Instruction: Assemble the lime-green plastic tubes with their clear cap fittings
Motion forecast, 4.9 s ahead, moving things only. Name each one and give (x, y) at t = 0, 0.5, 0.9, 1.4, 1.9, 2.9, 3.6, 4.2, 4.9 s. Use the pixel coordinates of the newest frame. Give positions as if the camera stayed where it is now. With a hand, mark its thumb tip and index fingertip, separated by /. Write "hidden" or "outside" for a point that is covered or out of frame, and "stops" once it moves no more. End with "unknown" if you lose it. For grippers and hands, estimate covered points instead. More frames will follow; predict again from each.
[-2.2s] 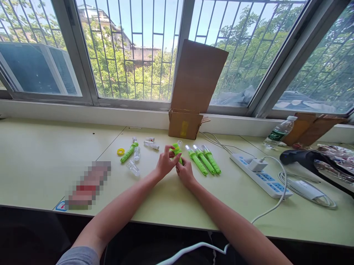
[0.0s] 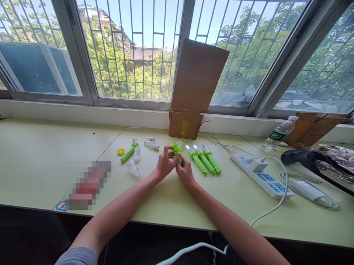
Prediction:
right hand: (174, 160)/(173, 160) (175, 160)/(173, 160) (175, 160)/(175, 162) (175, 159)/(176, 164) (173, 159)/(173, 164) (173, 159)/(173, 160) (174, 159)/(175, 163) (174, 160)/(177, 169) (173, 159)/(175, 165)

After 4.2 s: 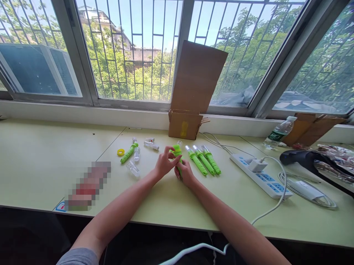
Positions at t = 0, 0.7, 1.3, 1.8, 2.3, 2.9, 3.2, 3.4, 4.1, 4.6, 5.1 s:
left hand: (181, 157)/(174, 152) (182, 158)/(175, 152) (182, 158)/(175, 152) (182, 158)/(175, 152) (182, 158)/(175, 152) (182, 158)/(175, 152) (182, 158)/(175, 152) (182, 158)/(175, 152) (179, 155)/(173, 152) (179, 155)/(173, 152) (169, 151)/(168, 149)
right hand: (174, 160)/(177, 169) (173, 160)/(175, 166) (174, 160)/(176, 166) (172, 160)/(175, 161) (174, 158)/(173, 162) (175, 158)/(174, 162) (176, 158)/(173, 161) (177, 158)/(173, 160) (176, 157)/(175, 164) (177, 157)/(175, 163) (179, 156)/(175, 160)

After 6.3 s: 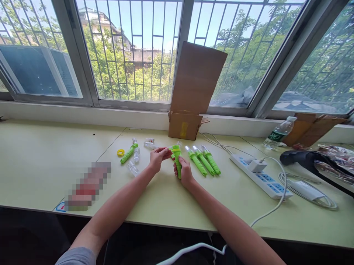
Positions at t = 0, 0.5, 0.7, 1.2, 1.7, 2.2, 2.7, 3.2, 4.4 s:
left hand: (169, 149)/(168, 149) (168, 149)/(167, 149) (168, 149)/(167, 149) (168, 148)/(167, 149) (168, 149)/(166, 149) (168, 149)/(167, 150) (169, 153)/(169, 154) (164, 153)/(164, 150) (165, 157)/(163, 150)

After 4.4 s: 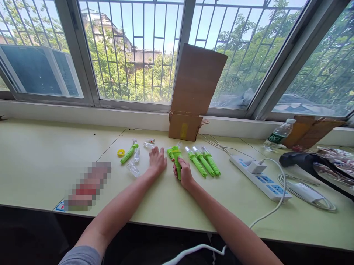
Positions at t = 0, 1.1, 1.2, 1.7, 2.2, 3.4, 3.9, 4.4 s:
clear cap fitting: hidden hidden hidden (164, 151) (158, 146) (164, 151) (163, 149) (161, 147)
left hand: (165, 158)/(163, 151) (164, 157)/(161, 155) (164, 156)/(161, 155) (166, 158)/(165, 153) (161, 146)/(157, 141) (165, 149)/(163, 143) (167, 148)/(163, 143) (163, 146)/(162, 143)
right hand: (178, 157)/(174, 162) (178, 157)/(174, 161) (178, 157)/(174, 162) (178, 157)/(174, 161) (172, 160)/(171, 165) stops

